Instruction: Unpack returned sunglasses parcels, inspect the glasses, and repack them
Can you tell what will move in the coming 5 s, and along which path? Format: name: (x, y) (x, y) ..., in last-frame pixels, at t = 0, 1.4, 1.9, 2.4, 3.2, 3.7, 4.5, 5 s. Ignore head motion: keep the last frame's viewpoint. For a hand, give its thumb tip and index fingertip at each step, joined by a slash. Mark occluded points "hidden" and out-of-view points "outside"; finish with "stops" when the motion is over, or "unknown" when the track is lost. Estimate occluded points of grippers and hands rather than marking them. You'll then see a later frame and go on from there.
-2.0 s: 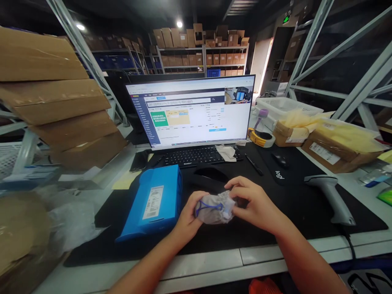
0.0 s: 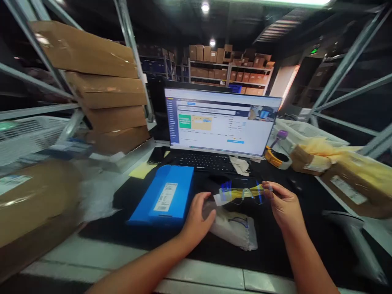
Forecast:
blue mirrored sunglasses: (242, 194) (230, 194) (225, 189) (228, 192) (237, 223) (234, 203) (233, 196) (235, 215)
white protective paper strip: (219, 198) (187, 208) (205, 238) (223, 220) (234, 207) (230, 215) (245, 233) (257, 231)
left hand: (213, 210)/(212, 194) (217, 210)/(219, 206) (203, 200)/(209, 202) (209, 205)/(212, 202) (209, 210)/(215, 208) (208, 211)/(214, 208) (221, 226)/(214, 197) (218, 235)/(218, 200)
right hand: (265, 190)/(266, 185) (244, 197)/(245, 194) (245, 197)/(241, 200) (257, 199)/(247, 199) (266, 217)/(260, 216) (257, 202)/(256, 196) (258, 200)/(266, 201) (264, 216)/(270, 222)

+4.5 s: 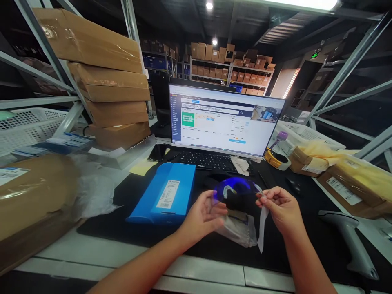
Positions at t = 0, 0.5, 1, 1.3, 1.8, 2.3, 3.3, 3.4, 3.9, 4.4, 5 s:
blue mirrored sunglasses: (236, 194) (238, 212) (234, 223) (230, 213) (221, 199) (218, 195) (214, 177) (211, 172) (207, 139) (197, 132) (201, 164)
white protective paper strip: (262, 226) hidden hidden (254, 204) (251, 193) (286, 184) (249, 191) (248, 184) stops
left hand: (225, 223)/(217, 195) (223, 232)/(221, 198) (219, 229)/(222, 199) (221, 220)/(221, 199) (211, 208)/(208, 188) (201, 199)/(206, 180) (206, 180)/(209, 163) (201, 174)/(203, 159) (186, 150)/(192, 151) (179, 144)/(183, 145) (196, 166)/(191, 153)
right hand: (260, 199)/(267, 199) (267, 214)/(273, 219) (265, 216)/(269, 225) (260, 209)/(264, 214) (252, 200)/(248, 195) (288, 185)/(291, 181) (255, 193)/(252, 189) (256, 192)/(253, 189) (255, 188)/(252, 184) (246, 167)/(248, 169) (244, 166)/(247, 172)

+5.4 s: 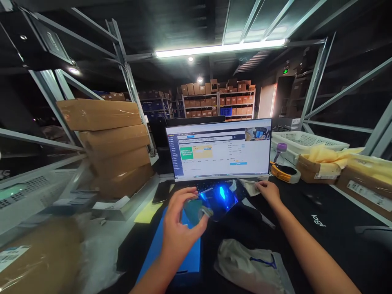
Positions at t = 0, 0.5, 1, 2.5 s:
blue mirrored sunglasses: (217, 199) (200, 203) (214, 212) (221, 212)
small off-white cleaning cloth: (251, 187) (234, 186) (224, 224) (266, 188)
left hand: (202, 211)/(198, 199) (196, 207)/(186, 191) (221, 222)/(212, 213) (212, 223)/(216, 200)
right hand: (255, 183)/(257, 186) (244, 183)/(241, 189) (225, 239)/(226, 242) (271, 180)/(277, 173)

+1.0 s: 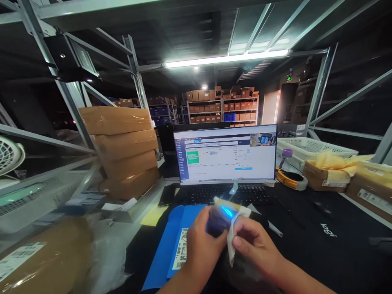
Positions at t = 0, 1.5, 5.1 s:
blue mirrored sunglasses: (223, 215) (229, 215) (259, 221)
small off-white cleaning cloth: (235, 225) (272, 191) (296, 219)
left hand: (229, 225)/(220, 216) (221, 225)/(224, 203) (255, 208)/(246, 195)
right hand: (235, 240)/(235, 244) (279, 184)/(284, 178) outside

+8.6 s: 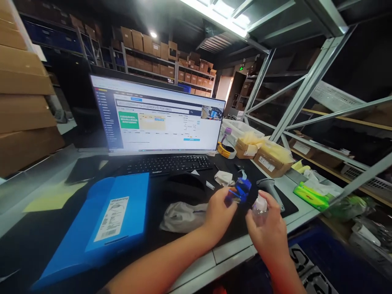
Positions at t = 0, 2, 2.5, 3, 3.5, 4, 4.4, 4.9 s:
blue mirrored sunglasses: (239, 190) (226, 175) (227, 172) (214, 162) (181, 162) (173, 167) (175, 163) (177, 159)
small clear spray bottle: (260, 212) (288, 183) stops
white tissue: (315, 186) hidden hidden (288, 146) (210, 135) (187, 160) (192, 156) (190, 176)
left hand: (235, 202)/(239, 193) (223, 185)/(222, 172) (218, 181)/(223, 164) (206, 174)/(210, 154) (185, 162)/(188, 144) (174, 175)/(181, 156) (176, 174)/(180, 159) (171, 170)/(168, 149)

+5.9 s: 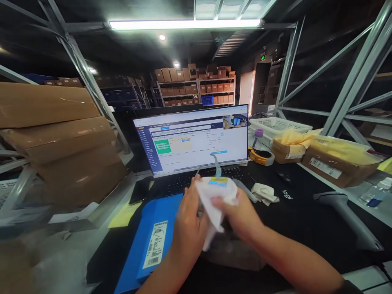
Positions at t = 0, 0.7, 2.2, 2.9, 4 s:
blue mirrored sunglasses: (217, 183) (214, 189) (212, 200) (221, 214) (210, 212)
white tissue: (215, 203) (216, 204) (224, 206) (255, 184) (235, 218)
left hand: (203, 204)/(201, 179) (203, 204)/(204, 180) (202, 209)/(212, 184) (203, 214)/(213, 196) (209, 214)/(216, 202)
right hand: (211, 201)/(211, 186) (207, 208)/(213, 185) (222, 185)/(231, 184) (260, 174)/(263, 163) (225, 224)/(238, 221)

